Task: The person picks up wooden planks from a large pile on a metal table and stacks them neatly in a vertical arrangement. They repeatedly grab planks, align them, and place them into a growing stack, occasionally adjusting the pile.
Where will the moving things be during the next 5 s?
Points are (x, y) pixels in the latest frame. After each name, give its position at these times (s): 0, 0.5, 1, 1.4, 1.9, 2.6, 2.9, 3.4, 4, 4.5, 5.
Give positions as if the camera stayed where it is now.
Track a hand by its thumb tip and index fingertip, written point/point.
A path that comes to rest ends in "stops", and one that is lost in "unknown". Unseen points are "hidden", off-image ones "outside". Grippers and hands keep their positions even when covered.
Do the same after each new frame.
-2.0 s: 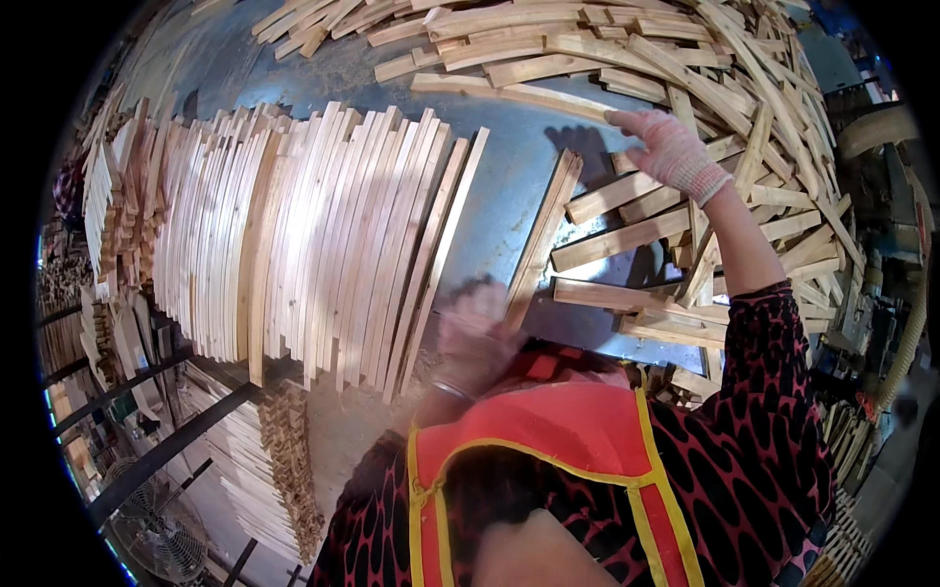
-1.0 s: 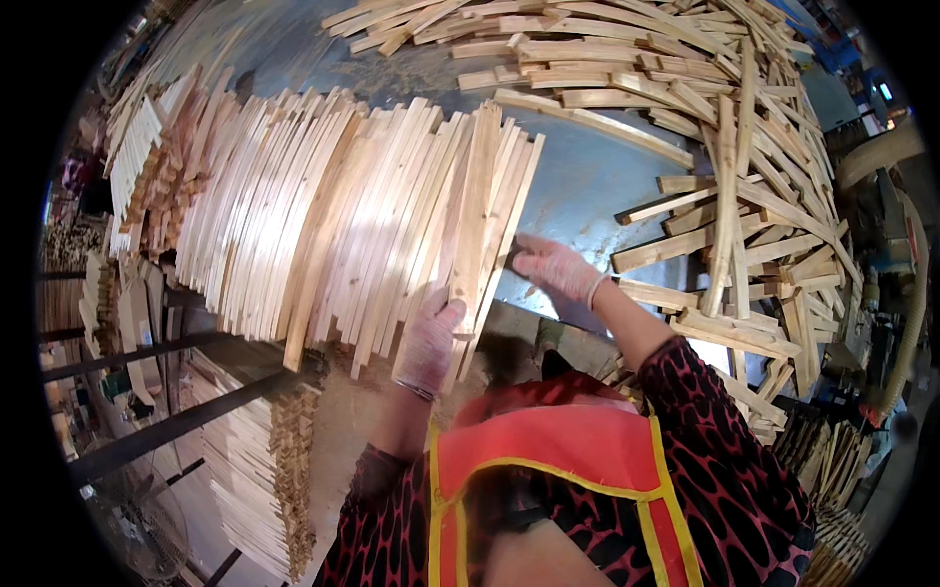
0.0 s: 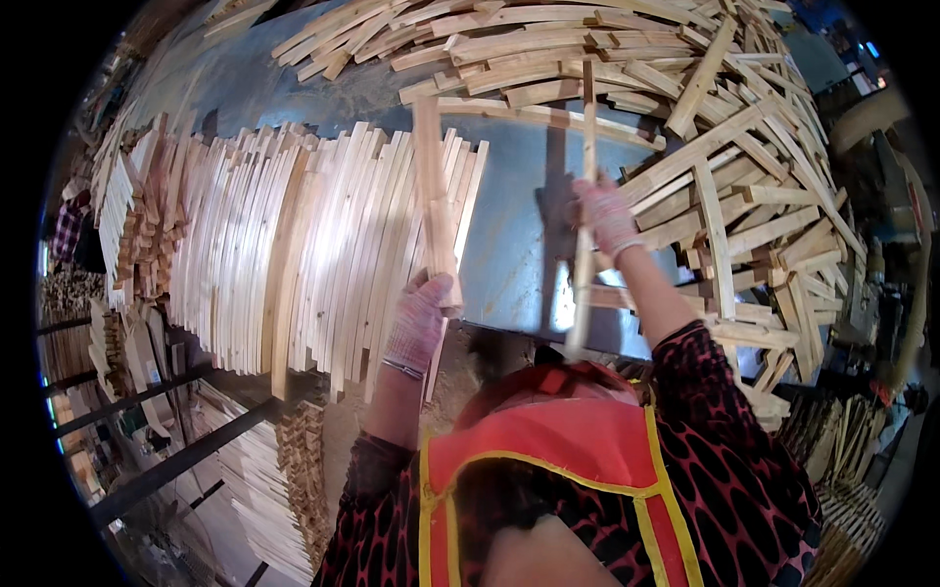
wide pale wooden plank: (436, 203) (452, 188) (752, 392) (719, 457) (695, 480) (695, 480) hidden hidden hidden hidden hidden
long knotted wooden plank: (586, 205) (472, 233) (471, 237) (613, 197) (734, 463) (691, 489) (692, 476) (711, 484) hidden hidden hidden
flat tan wooden plank: hidden (739, 390) (739, 390) (739, 390) (739, 390) (724, 388) (743, 416) (840, 339) (544, 269) (469, 238) (479, 218)
left hand: (441, 276)/(449, 266) (486, 335)/(474, 303) (447, 288)/(458, 251) (584, 246)/(589, 202) (695, 453)/(712, 449) (725, 429)/(733, 428) (752, 439)/(764, 444) (878, 387)/(879, 380) (587, 236)/(582, 227) (476, 284)/(462, 248) (487, 285)/(486, 268)
right hand: (572, 184)/(580, 183) (491, 285)/(504, 261) (735, 392)/(744, 391) (718, 447)/(721, 449) (719, 452)/(721, 445) (698, 484)/(697, 484) (702, 469)/(696, 479) (719, 477)/(717, 481) (697, 414)/(705, 381) (588, 273)/(588, 240) (521, 144)/(528, 138)

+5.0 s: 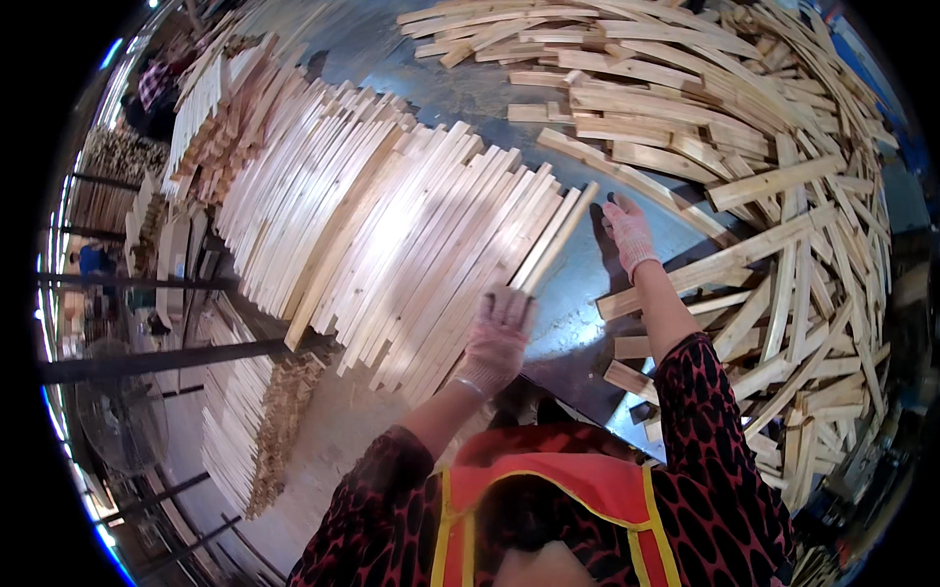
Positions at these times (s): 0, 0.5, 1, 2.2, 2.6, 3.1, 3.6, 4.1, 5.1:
flat tan wooden plank: (538, 257) (441, 223) (375, 217) hidden hidden hidden hidden hidden hidden
long pale wooden plank: (712, 264) (712, 264) (712, 264) (712, 264) (713, 268) (542, 261) (483, 287) (483, 287) hidden
thick pale wooden plank: hidden hidden hidden hidden (675, 394) (675, 394) (652, 393) (615, 367) (698, 413)
left hand: (523, 325)/(528, 309) (420, 285)/(424, 270) (367, 255)/(355, 244) (358, 230)/(343, 212) (342, 375)/(340, 363) (383, 349)/(382, 323) (365, 268)/(356, 243) (346, 279)/(337, 247) (614, 297)/(621, 244)
right hand: (602, 201)/(610, 195) (539, 266)/(544, 246) (541, 268)/(561, 244) (550, 286)/(557, 277) (581, 305)/(586, 308) (514, 342)/(522, 310) (630, 409)/(627, 377) (598, 376)/(609, 335) (669, 433)/(694, 419)

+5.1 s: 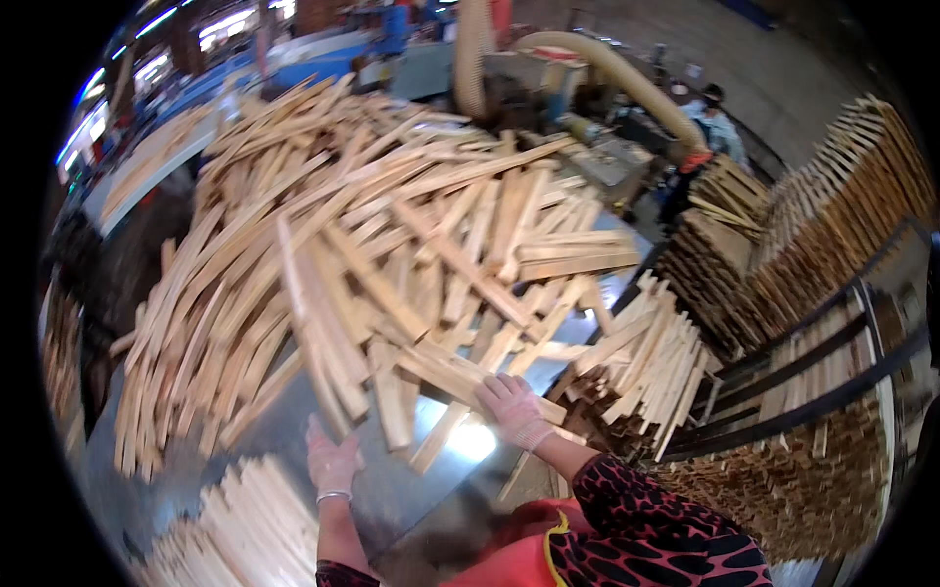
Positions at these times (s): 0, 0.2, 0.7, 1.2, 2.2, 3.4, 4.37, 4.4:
thick pale wooden plank: (477, 384) (519, 339) (422, 438) (348, 292) hidden hidden hidden hidden
narrow wooden plank: (305, 330) (306, 338) (341, 500) (330, 521) (339, 503) (339, 503) hidden hidden
pale wooden plank: hidden (300, 346) (300, 346) (300, 346) (384, 457) (351, 480) (327, 492) (327, 492)
pale wooden plank: hidden hidden (282, 343) (282, 343) (282, 343) (310, 345) (337, 502) (340, 503)
reddish-streaked wooden plank: hidden hidden (244, 401) (244, 401) (244, 401) (244, 401) (235, 440) (234, 443)
left hand: (354, 442)/(315, 419) (352, 435)/(331, 415) (429, 573)/(421, 564) (407, 563)/(360, 555) (385, 544)/(347, 534) (376, 504)/(351, 491) (402, 542)/(365, 533) (407, 545)/(370, 537)
right hand: (497, 411)/(487, 386) (519, 360)/(512, 335) (419, 437)/(411, 421) (323, 497)/(314, 478) (381, 495)/(367, 464) (303, 365)/(305, 352) (286, 421)/(285, 401) (291, 420)/(289, 398)

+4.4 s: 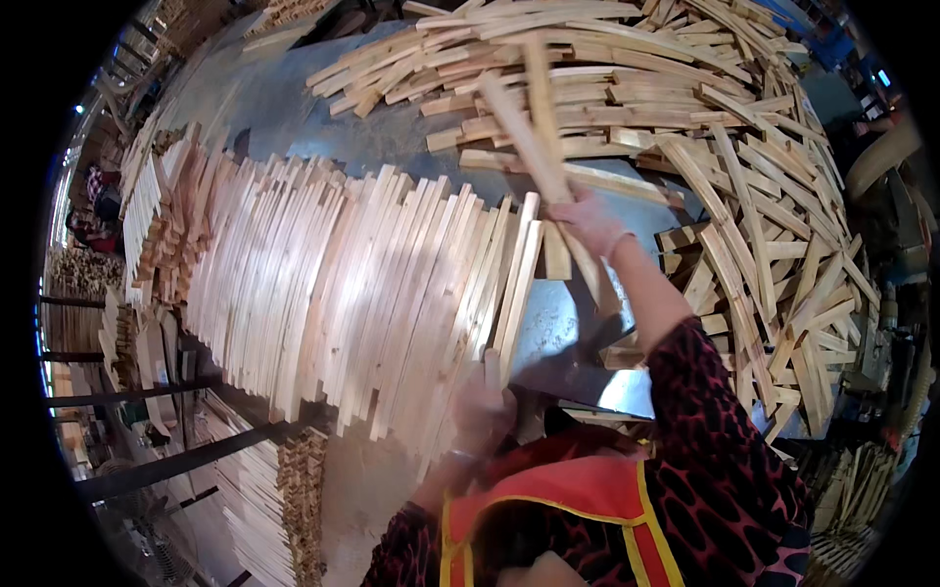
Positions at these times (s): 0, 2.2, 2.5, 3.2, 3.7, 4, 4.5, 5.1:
reddish-streaked wooden plank: (549, 183) (386, 300) (377, 211) (761, 537) (753, 496) hidden hidden hidden
tan wooden plank: hidden hidden (725, 380) (680, 424) (647, 481) (536, 284) (508, 305) (508, 305)
broad wooden plank: hidden hidden hidden hidden (682, 363) (682, 363) (637, 336) (537, 317)
left hand: (505, 390)/(490, 351) (463, 318)/(447, 293) (410, 202)/(402, 191) (669, 405)/(696, 395) (622, 443)/(638, 417) (542, 377)/(528, 348) (494, 387)/(473, 352) (514, 417)/(507, 375)
right hand: (563, 210)/(572, 192) (558, 279)/(550, 261) (497, 378)/(542, 298) (720, 519)/(722, 529) (720, 485)/(714, 484) (697, 462)/(689, 446) (619, 335)/(629, 318) (712, 261)/(724, 234)

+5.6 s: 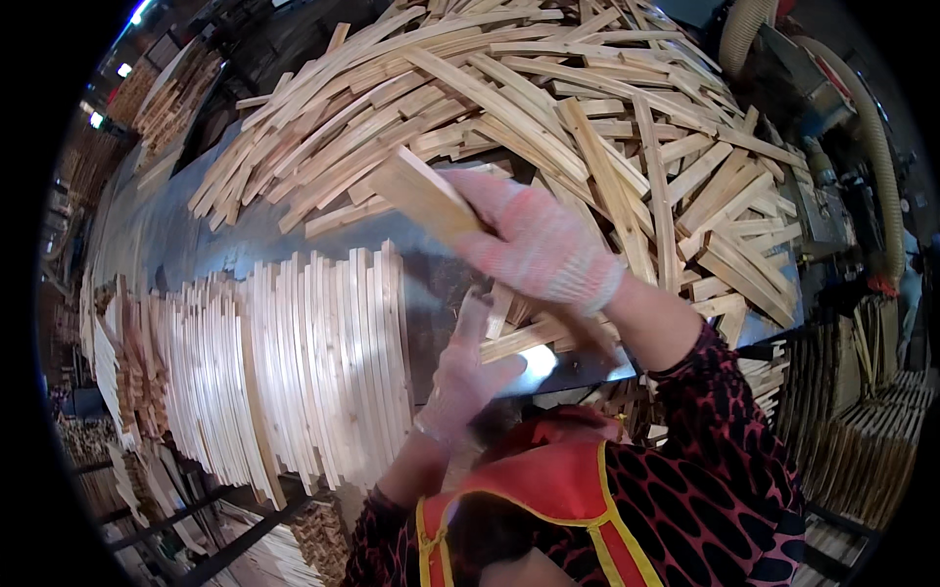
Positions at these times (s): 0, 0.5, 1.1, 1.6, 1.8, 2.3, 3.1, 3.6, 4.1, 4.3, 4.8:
light wooden plank: (492, 249) (408, 324) (434, 347) hidden hidden hidden hidden hidden hidden hidden hidden
bundle of pale wooden planks: (352, 360) (352, 360) (352, 360) (399, 362) (406, 352) (360, 331) (382, 354) (366, 352) (323, 369) (327, 372) (304, 401)
thin pale wooden plank: hidden hidden hidden hidden hidden hidden (413, 361) (413, 361) (322, 261) (254, 291) (267, 403)
left hand: (509, 352)/(489, 307) (416, 356)/(394, 331) (346, 488)/(334, 486) (397, 466)/(408, 459) (369, 408)/(352, 405) (340, 346)/(306, 326) (323, 370)/(314, 347) (423, 415)/(400, 382) (342, 303)/(327, 277) (264, 324)/(249, 302) (327, 477)/(313, 467)
right hand: (454, 239)/(439, 178) (519, 177)/(515, 151) (438, 357)/(445, 339) (438, 288)/(448, 262) (450, 284)/(458, 268) (422, 280)/(427, 247) (456, 358)/(452, 320) (391, 233)/(386, 205) (446, 333)/(459, 301) (403, 385)/(426, 343) (417, 363)/(435, 322)

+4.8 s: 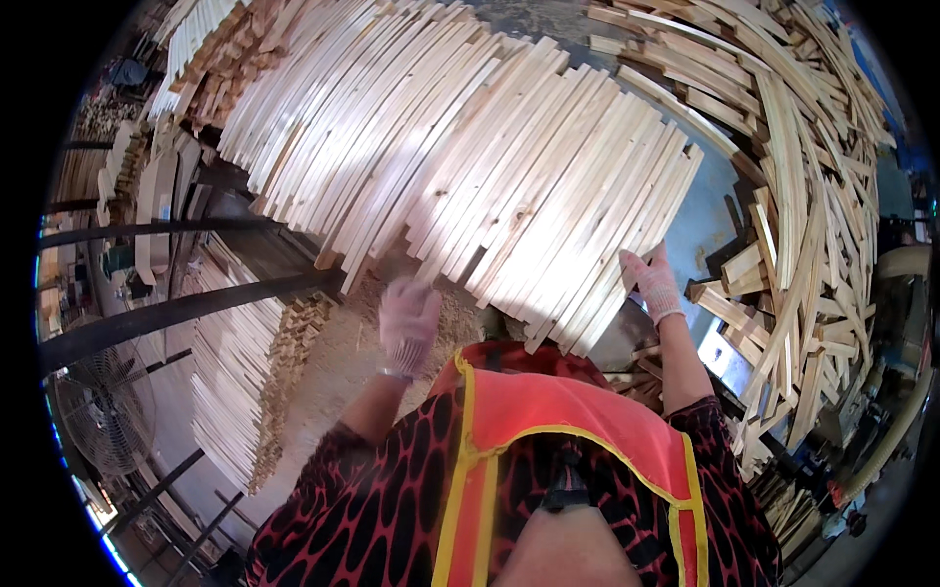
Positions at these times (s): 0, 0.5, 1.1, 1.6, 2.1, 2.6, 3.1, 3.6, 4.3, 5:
bundle of pale wooden planks: (555, 205) (607, 204) (559, 155) (191, 1) (205, 36) (202, 33) (173, 46) stops
bundle of pale wooden planks: hidden (417, 141) (417, 141) (417, 141) (417, 141) (417, 141) (417, 141) (417, 143) (434, 137) (438, 131)
left hand: (434, 292)/(422, 270) (491, 297)/(479, 279) (508, 215)/(471, 151) (149, 47)/(167, 28) (176, 45)/(173, 48) (188, 24)/(186, 26) (148, 54)/(149, 44) (227, 131)/(205, 128) (313, 157)/(312, 156) (349, 96)/(339, 81)
right hand: (624, 253)/(650, 234) (661, 234)/(681, 228) (648, 225)/(647, 214) outside (212, 17)/(232, 11) (196, 44)/(215, 26) (449, 27)/(480, 16) (414, 177)/(486, 167) (475, 147)/(512, 139) (485, 117)/(511, 109)

